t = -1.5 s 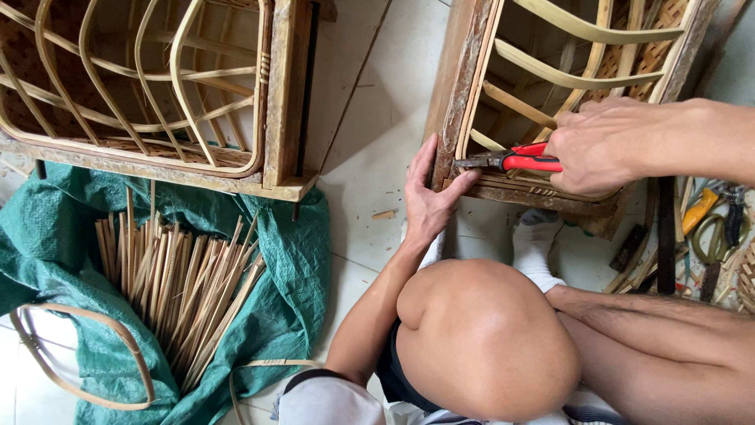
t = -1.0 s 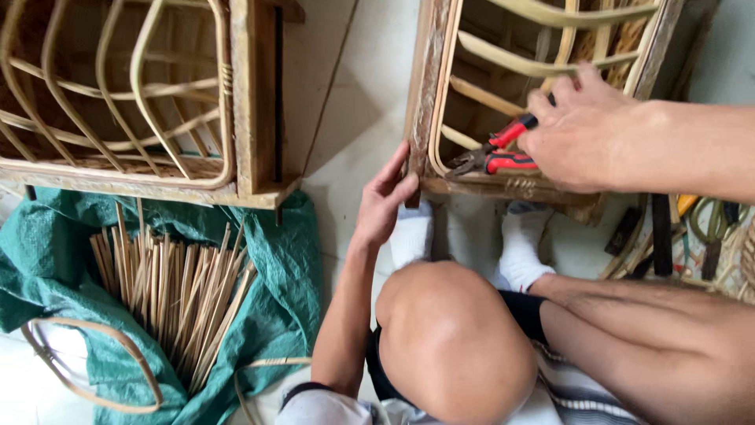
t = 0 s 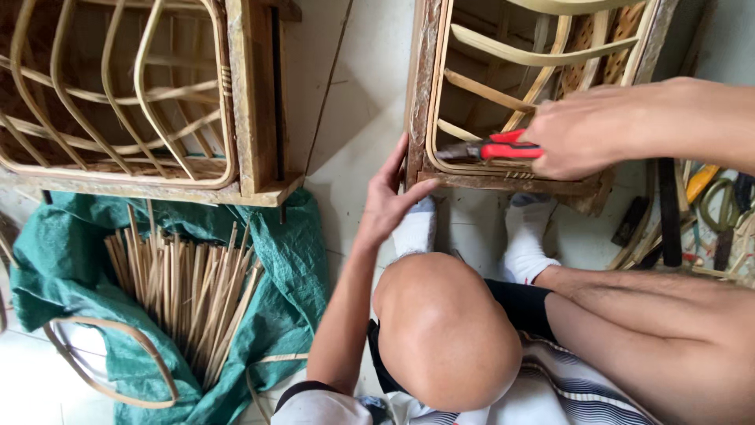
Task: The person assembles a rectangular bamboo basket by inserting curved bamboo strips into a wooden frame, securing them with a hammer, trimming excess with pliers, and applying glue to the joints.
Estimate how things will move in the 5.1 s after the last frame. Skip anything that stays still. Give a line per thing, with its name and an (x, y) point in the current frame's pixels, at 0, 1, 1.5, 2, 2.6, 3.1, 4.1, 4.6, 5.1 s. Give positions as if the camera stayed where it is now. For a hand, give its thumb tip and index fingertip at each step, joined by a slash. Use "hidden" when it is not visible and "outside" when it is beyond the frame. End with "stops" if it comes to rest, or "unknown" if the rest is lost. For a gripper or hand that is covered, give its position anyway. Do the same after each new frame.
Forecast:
wooden mold frame with bamboo basket: (537, 71) (531, 68) (528, 44) (521, 39) (515, 32) (558, 29) (517, 39) (518, 37) (520, 46)
red-handled pliers: (486, 150) (486, 150) (741, 130) (734, 25) outside outside (672, 148) (613, 139) (623, 127)
left hand: (433, 181)/(406, 136) (415, 173)/(400, 140) (455, 199)/(462, 159) (452, 187)/(461, 154) (454, 187)/(461, 151) (434, 69)/(437, 52) outside (413, 46)/(398, 23) (403, 62)/(396, 48)
right hand: (553, 159)/(571, 157) (558, 163)/(559, 154) (714, 172)/(678, 156) (696, 74)/(731, 69) (677, 19)/outside outside (647, 170)/(631, 174) (599, 162)/(608, 163) (596, 170)/(618, 151)

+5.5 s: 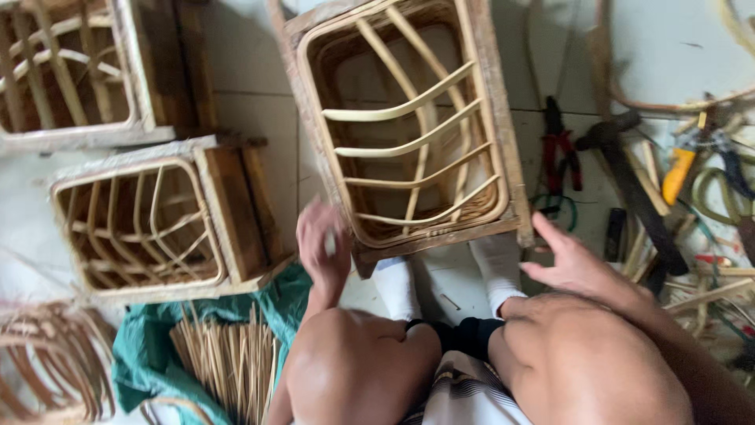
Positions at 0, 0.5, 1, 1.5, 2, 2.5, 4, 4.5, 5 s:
wooden mold frame with bamboo basket: (403, 120) (405, 95) (370, 72) (373, 81) (364, 50) (384, 92) (421, 81) stops
small rounded bamboo hoop: (175, 413) (175, 413) (175, 413) (175, 413) (175, 413) (175, 413) (175, 413) outside outside
left hand: (344, 221)/(336, 210) (362, 234)/(374, 217) (340, 206)/(324, 170) (401, 218)/(388, 189) (436, 196)/(424, 148) (369, 236)/(363, 203) (239, 361)/(230, 361) (205, 387)/(204, 388) (244, 369)/(233, 366)
right hand: (528, 257)/(536, 211) (511, 239)/(514, 207) (453, 244)/(451, 203) (548, 190)/(552, 158) (510, 63)/(495, 1) (494, 120)/(480, 104) unknown

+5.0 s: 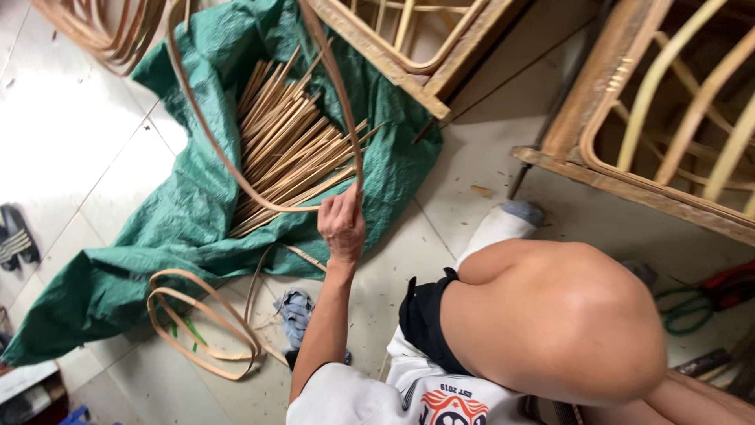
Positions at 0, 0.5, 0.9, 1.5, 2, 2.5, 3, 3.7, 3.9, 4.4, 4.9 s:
small rounded bamboo hoop: (265, 100) hidden hidden hidden hidden hidden hidden (386, 118) stops
left hand: (357, 194)/(355, 182) (354, 170)/(353, 158) (496, 115)/(497, 96) (575, 80)/(581, 36) outside outside outside outside outside outside outside
right hand: (700, 261)/(730, 242) outside outside outside outside outside outside outside outside outside outside

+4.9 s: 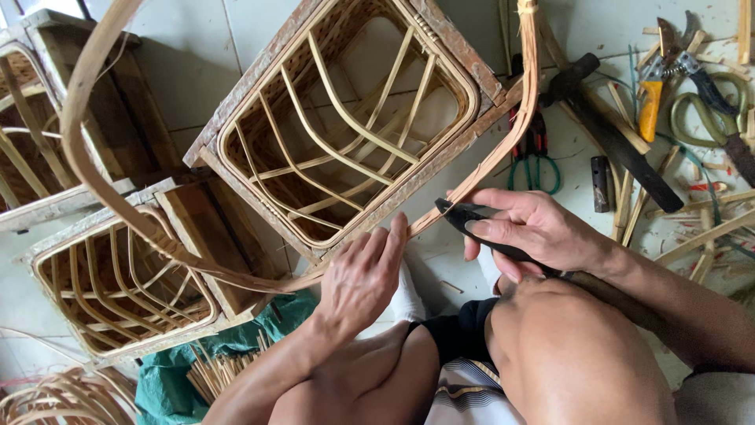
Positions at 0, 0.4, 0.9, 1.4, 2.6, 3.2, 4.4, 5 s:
large bamboo rim hoop with bindings: (301, 124) (287, 123) (304, 109) (331, 115) (177, 267) stops
dark-bladed knife with wooden handle: (549, 269) (562, 261) (614, 212) hidden (644, 244) stops
left hand: (397, 246)/(399, 210) (384, 251)/(390, 214) (385, 216)/(383, 197) (389, 229)/(393, 204) (271, 259)/(268, 249) (486, 196)/(464, 164) (468, 189)/(456, 173) (477, 184)/(463, 176)
right hand: (479, 229)/(450, 210) (496, 218)/(466, 197) (586, 171)/(579, 165) (478, 191)/(469, 175) (470, 152)/(459, 142) (473, 145)/(459, 137) (472, 126)/(458, 113) outside

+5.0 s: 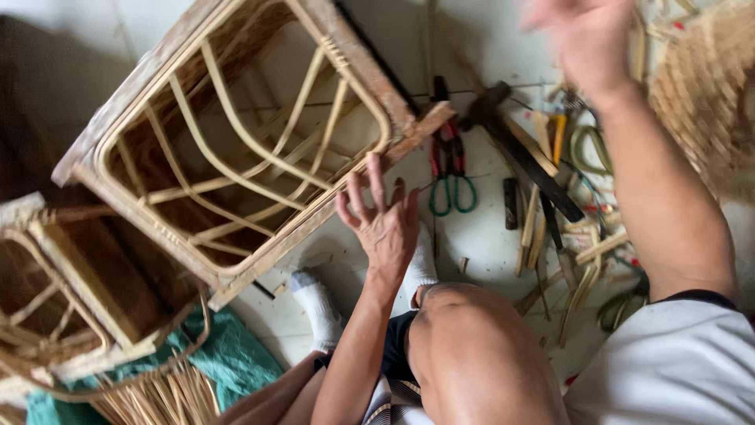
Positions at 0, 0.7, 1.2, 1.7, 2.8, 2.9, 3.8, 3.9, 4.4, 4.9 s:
small glue bottle with red nozzle: hidden hidden hidden hidden (403, 148) (403, 148) (397, 148) (394, 149) (393, 153) (375, 175)
left hand: (413, 195)/(400, 188) (415, 182)/(404, 170) (420, 218)/(418, 199) (422, 200)/(400, 176) (415, 192)/(387, 169) (414, 192)/(387, 168) (418, 191)/(388, 167) (418, 191)/(389, 167) (408, 192)/(386, 167) (410, 188)/(387, 167)
right hand: outside/(534, 5) outside unknown

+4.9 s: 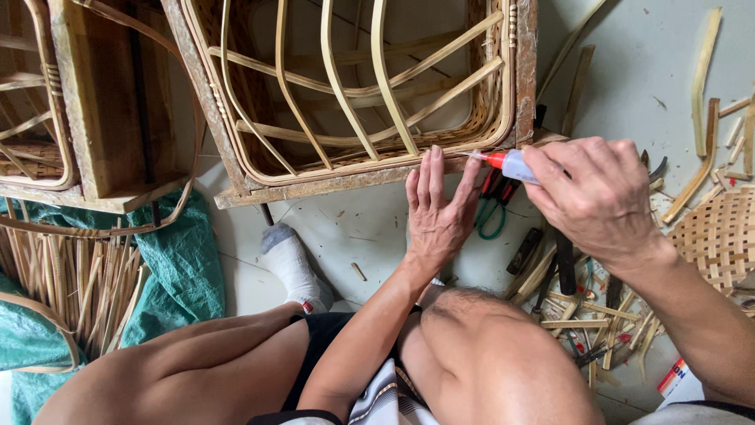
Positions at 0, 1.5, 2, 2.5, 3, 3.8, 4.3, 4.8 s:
small glue bottle with red nozzle: (517, 165) (625, 59) (631, 50) stops
right hand: (529, 180)/(527, 151) (609, 59)/(635, 48) (510, 161)/(509, 147) (494, 155)/(491, 144) (504, 147)/(498, 137) (506, 142)/(502, 136) (501, 147)/(498, 132) (494, 146)/(492, 132)

